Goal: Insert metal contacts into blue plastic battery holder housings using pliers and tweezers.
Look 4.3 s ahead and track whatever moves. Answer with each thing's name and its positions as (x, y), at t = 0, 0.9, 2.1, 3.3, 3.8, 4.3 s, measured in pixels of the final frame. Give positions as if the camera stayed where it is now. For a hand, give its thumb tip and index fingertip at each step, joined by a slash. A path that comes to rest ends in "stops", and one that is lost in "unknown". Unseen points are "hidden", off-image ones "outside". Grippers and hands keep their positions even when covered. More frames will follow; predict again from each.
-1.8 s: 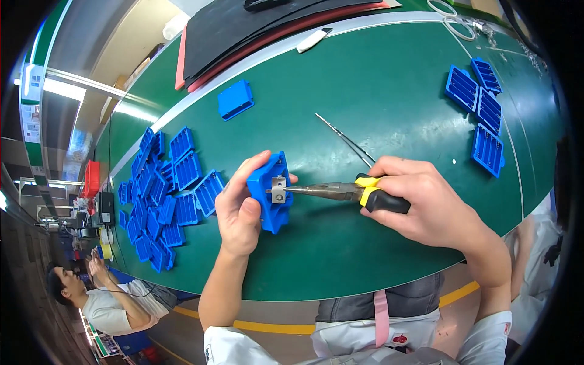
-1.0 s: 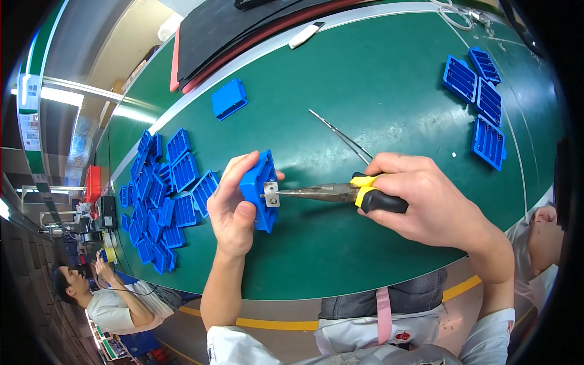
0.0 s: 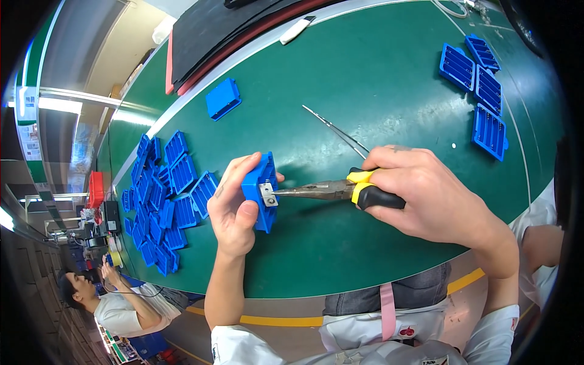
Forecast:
blue plastic battery holder: (261, 192) (268, 191) (249, 174) (300, 215) (298, 213) (286, 206)
yellow and black needle-nose pliers: (349, 190) (351, 191) (356, 183) (341, 228) stops
small metal spring contact: (268, 194) (272, 195) (230, 160) hidden hidden (279, 190)
left hand: (251, 208)/(250, 151) (256, 205)/(258, 151) (230, 172)/(245, 140) (297, 199)/(301, 203) (295, 197)/(299, 197) (261, 194)/(285, 189)
right hand: (371, 211)/(374, 191) (373, 213)/(380, 195) (371, 202)/(375, 183) (298, 191)/(315, 198) (298, 190)/(312, 195) (295, 227)/(323, 204)

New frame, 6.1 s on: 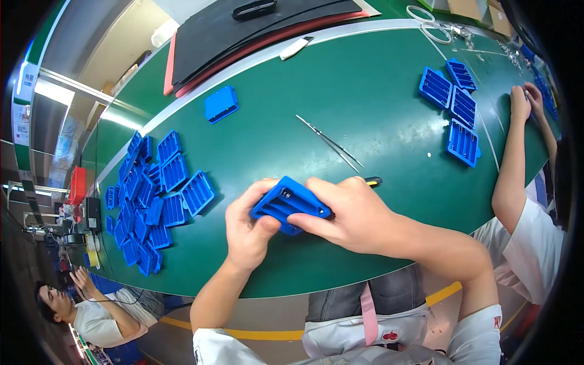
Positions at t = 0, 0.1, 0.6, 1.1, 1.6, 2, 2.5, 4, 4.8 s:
blue plastic battery holder: (290, 204) (293, 199) (287, 201) (298, 204) (302, 208) (301, 210) (303, 202) stops
small metal spring contact: (286, 193) hidden hidden hidden hidden hidden (288, 199) (281, 204) (283, 195)
left hand: (275, 225)/(283, 186) (305, 231)/(270, 167) (309, 244)/(261, 184) (320, 243)/(285, 200) (320, 246)/(293, 226) (307, 234)/(281, 205) (280, 202)/(273, 189) (274, 208)/(272, 203) (278, 200)/(271, 190)
right hand: (293, 223)/(317, 207) (301, 213)/(324, 199) (314, 206)/(312, 196) (315, 202)/(309, 181) (312, 204)/(301, 177) (306, 220)/(298, 185) (297, 216)/(318, 206) (299, 219)/(320, 210) (297, 218)/(313, 213)

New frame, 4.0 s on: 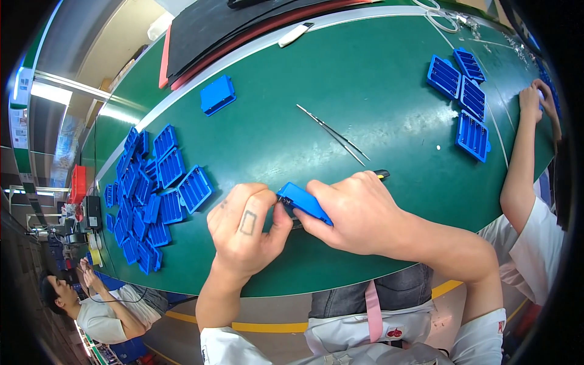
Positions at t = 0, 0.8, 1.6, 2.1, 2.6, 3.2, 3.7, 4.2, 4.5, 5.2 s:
blue plastic battery holder: (304, 203) (305, 201) (291, 170) stops
yellow and black needle-nose pliers: (379, 176) (379, 176) (379, 176) (345, 197) (334, 193) (339, 201) (340, 205) stops
small metal spring contact: (284, 200) (286, 190) (265, 177) (240, 169) (252, 182) (259, 190) (271, 193) stops
left hand: (276, 204)/(274, 200) (281, 196)/(273, 187) (255, 181)/(252, 170) (233, 172)/(235, 159) (243, 185)/(245, 172) (251, 192)/(252, 179) (254, 195)/(255, 182) stops
right hand: (304, 216)/(325, 206) (302, 215)/(319, 209) (316, 207)/(335, 172) (349, 230)/(363, 209) (343, 220)/(342, 210) (348, 227)/(347, 217) (350, 229)/(347, 219) (346, 232)/(345, 218) (344, 233)/(345, 220) (348, 233)/(346, 223)

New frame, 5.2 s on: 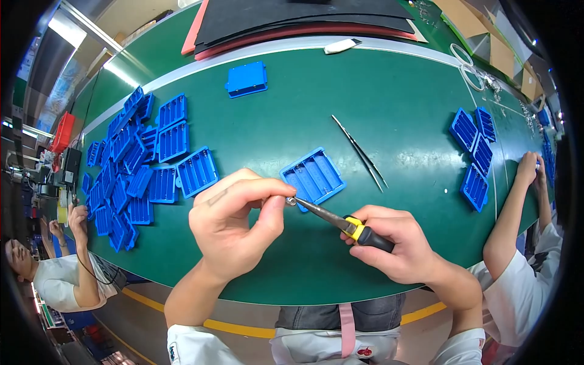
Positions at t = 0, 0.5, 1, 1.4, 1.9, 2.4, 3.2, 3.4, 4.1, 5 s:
blue plastic battery holder: (313, 180) (313, 180) (313, 180) (313, 180) (313, 180) (313, 180) (311, 176) (309, 191) (305, 206) (304, 208)
yellow and black needle-nose pliers: (350, 227) (353, 231) (352, 229) (351, 231) (351, 231) (352, 234) (351, 247) stops
small metal spring contact: (291, 201) (294, 204) (293, 200) (291, 200) (294, 201) (294, 201) (283, 157) (293, 166) (302, 176) (302, 177)
left hand: (277, 199)/(287, 187) (278, 201)/(290, 190) (280, 199)/(290, 190) (280, 198)/(289, 188) (281, 199)/(290, 189) (281, 199)/(292, 191) (273, 164)/(277, 156) (285, 175)/(286, 166) (288, 181)/(292, 173) (288, 185)/(290, 174)
right hand: (356, 253)/(356, 243) (353, 256)/(355, 247) (355, 254)/(352, 245) (354, 255)/(352, 245) (353, 255)/(356, 248) (355, 257)/(359, 252) (329, 196)/(325, 144) (321, 214)/(320, 158) (313, 226)/(312, 170) (312, 229)/(311, 169)

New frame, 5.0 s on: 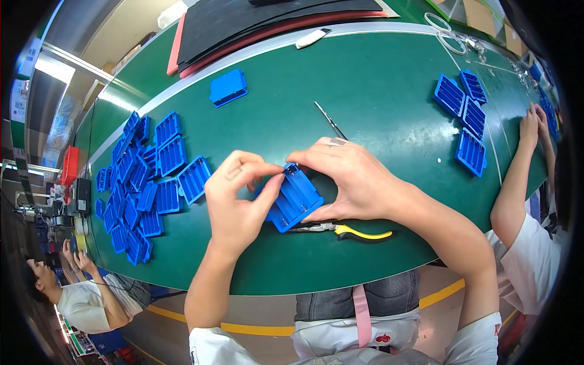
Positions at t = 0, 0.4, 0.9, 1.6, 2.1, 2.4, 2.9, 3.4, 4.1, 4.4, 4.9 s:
blue plastic battery holder: (293, 197) (287, 194) (286, 195) (231, 152) (238, 151) (234, 153) (245, 163) (249, 164) (227, 166) (237, 171) (251, 173)
yellow and black needle-nose pliers: (337, 227) (337, 227) (337, 227) (337, 227) (338, 201) (304, 204) (311, 214) (314, 212) (326, 224) (314, 221) (311, 223)
left hand: (277, 178)/(276, 168) (281, 170)/(285, 182) (280, 180)/(278, 167) (254, 158)/(242, 137) (247, 160)/(235, 130) (243, 160)/(228, 143) (256, 169)/(240, 154) (255, 174)/(244, 158) (235, 172)/(216, 160) (247, 177)/(227, 168) (257, 182)/(240, 173)
right hand: (306, 217)/(294, 160) (302, 216)/(284, 158) (300, 217)/(286, 158) (335, 228)/(355, 193) (339, 234)/(360, 212) (313, 226)/(311, 219) (319, 235)/(314, 227) (318, 234)/(319, 229) (335, 246)/(331, 239) (319, 244)/(312, 237) (316, 245)/(310, 239)

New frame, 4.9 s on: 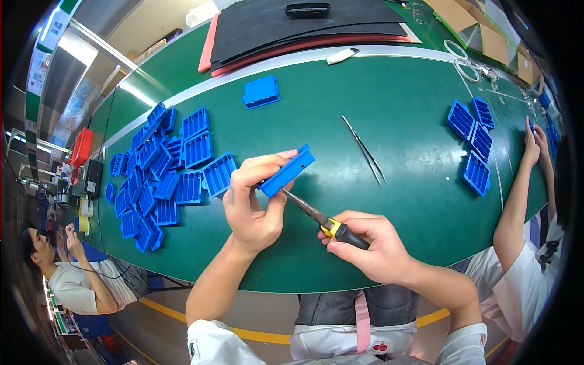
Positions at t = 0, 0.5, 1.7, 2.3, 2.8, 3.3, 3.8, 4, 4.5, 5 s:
blue plastic battery holder: (287, 172) (290, 168) (287, 173) (264, 146) (308, 176) (313, 178) (316, 188) (318, 187) (310, 178) (362, 301)
yellow and black needle-nose pliers: (330, 225) (333, 230) (344, 217) (367, 185) (377, 179) (371, 181) (372, 192) (374, 197) (380, 217) (375, 210)
left hand: (285, 182)/(274, 171) (285, 180)/(280, 174) (287, 171)/(280, 159) (261, 140)/(262, 129) (318, 184)/(314, 162) (323, 189)/(318, 164) (325, 198)/(323, 174) (324, 205)/(326, 179) (313, 192)/(311, 166) (363, 312)/(368, 289)
right hand: (333, 247)/(327, 241) (331, 250)/(334, 245) (363, 189)/(380, 180) (367, 214)/(370, 202) (377, 208)/(382, 187) (375, 211)/(384, 189) (378, 214)/(386, 194) (380, 221)/(386, 197) (390, 233)/(400, 215) (342, 351)/(353, 302)

